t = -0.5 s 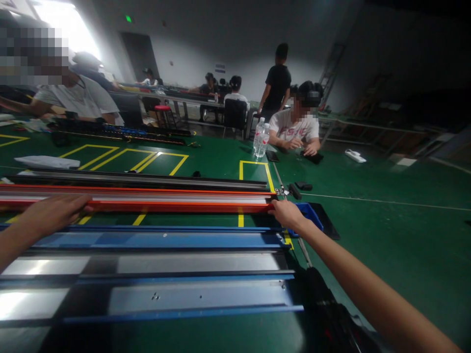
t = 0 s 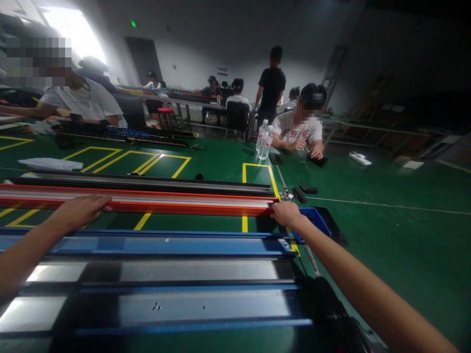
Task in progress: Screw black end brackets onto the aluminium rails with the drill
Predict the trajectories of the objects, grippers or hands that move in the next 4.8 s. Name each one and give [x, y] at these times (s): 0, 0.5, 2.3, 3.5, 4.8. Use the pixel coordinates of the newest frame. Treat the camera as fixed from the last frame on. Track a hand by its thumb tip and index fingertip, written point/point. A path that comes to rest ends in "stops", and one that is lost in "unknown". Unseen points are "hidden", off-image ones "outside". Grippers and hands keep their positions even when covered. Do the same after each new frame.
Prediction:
red-edged aluminium rail: [147, 202] [146, 196] [87, 218] stops
black-edged aluminium rail: [144, 183] [144, 183] [147, 177] [81, 195] outside
left hand: [102, 207]/[109, 203] [112, 199]/[114, 194] unknown
right hand: [272, 216]/[274, 209] [270, 213]/[272, 206] [261, 195]/[261, 190] [287, 212]/[284, 216] outside

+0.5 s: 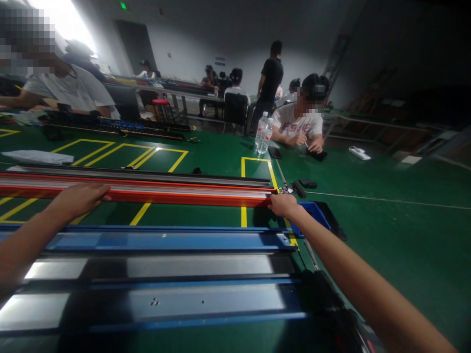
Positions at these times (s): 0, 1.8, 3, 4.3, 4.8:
red-edged aluminium rail: [140, 191] [76, 214] stops
black-edged aluminium rail: [140, 176] [142, 171] [69, 189] outside outside
right hand: [269, 208]/[271, 201] [260, 190]/[260, 185] [287, 207]/[284, 211] outside outside

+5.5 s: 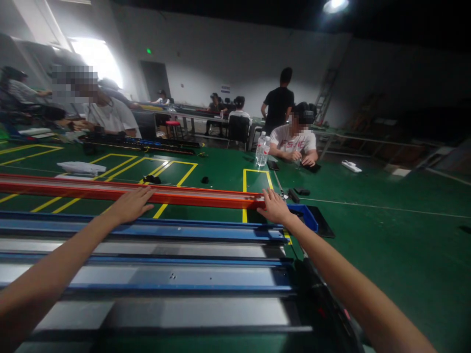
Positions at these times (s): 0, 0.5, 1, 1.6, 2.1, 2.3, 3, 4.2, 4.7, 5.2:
red-edged aluminium rail: [140, 193] [150, 191] [152, 189] [153, 189] [159, 190] [156, 189] [146, 188] [161, 190] [161, 189] [150, 189]
left hand: [153, 204]/[154, 191] [158, 194]/[162, 185] [160, 192]/[165, 182] [160, 191]/[164, 182] [163, 190]/[162, 181] [164, 190]/[164, 182] [163, 191]/[166, 182] [162, 189]/[163, 181] [164, 189]/[164, 180] [166, 191]/[166, 180]
right hand: [259, 209]/[263, 191] [255, 206]/[258, 192] [256, 200]/[257, 193] stops

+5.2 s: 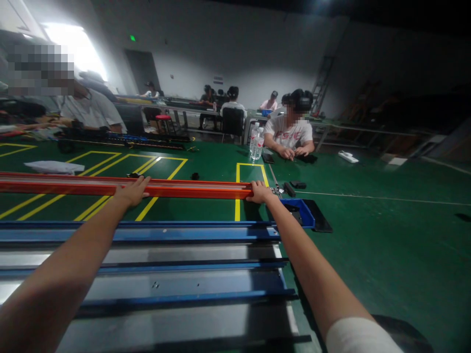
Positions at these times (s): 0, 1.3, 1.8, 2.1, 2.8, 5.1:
blue aluminium rail: [132, 233] [127, 229] [126, 224] [127, 222] [128, 216] [132, 206]
left hand: [150, 189]/[150, 177] [108, 222]/[120, 218] [111, 216]/[123, 214] [112, 215]/[124, 213] [116, 208]/[128, 208] [133, 196]/[135, 199]
right hand: [249, 192]/[250, 186] [247, 233]/[249, 215] [246, 227]/[247, 209] [245, 224]/[248, 205] [244, 214]/[246, 197] unknown

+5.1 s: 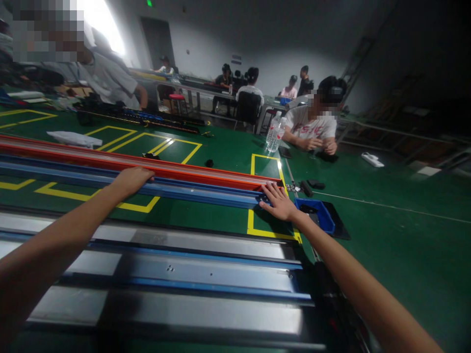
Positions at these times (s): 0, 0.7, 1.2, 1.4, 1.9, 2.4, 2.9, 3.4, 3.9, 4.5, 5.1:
black-edged aluminium rail: [144, 236] [144, 236] [144, 236] [144, 236] [141, 234] [138, 223] [142, 208] [144, 199] [146, 193] [141, 193] [137, 192]
left hand: [150, 178]/[152, 181] [153, 172]/[159, 168] [155, 173]/[158, 169] [161, 175]/[164, 165] [139, 227]/[146, 221] [144, 215]/[151, 215] [158, 203]/[161, 205] [167, 194]/[171, 184] [171, 188]/[172, 180] [168, 190]/[166, 179] [97, 249]/[108, 243]

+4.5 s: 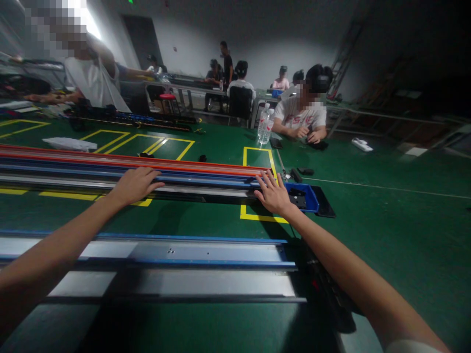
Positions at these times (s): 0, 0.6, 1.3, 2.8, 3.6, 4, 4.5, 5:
blue-edged aluminium rail: [141, 251] [137, 249] [139, 243] [143, 227] [146, 219] [148, 216] [148, 211] [149, 205]
left hand: [164, 183]/[161, 175] [104, 238]/[113, 234] [110, 231]/[113, 229] [130, 217]/[133, 212] [138, 209]/[139, 207] [140, 203]/[142, 189] [145, 195]/[148, 185] [147, 192]/[149, 188]
right hand: [255, 191]/[257, 176] [254, 253]/[251, 222] [252, 247]/[249, 219] [256, 228]/[253, 207] unknown

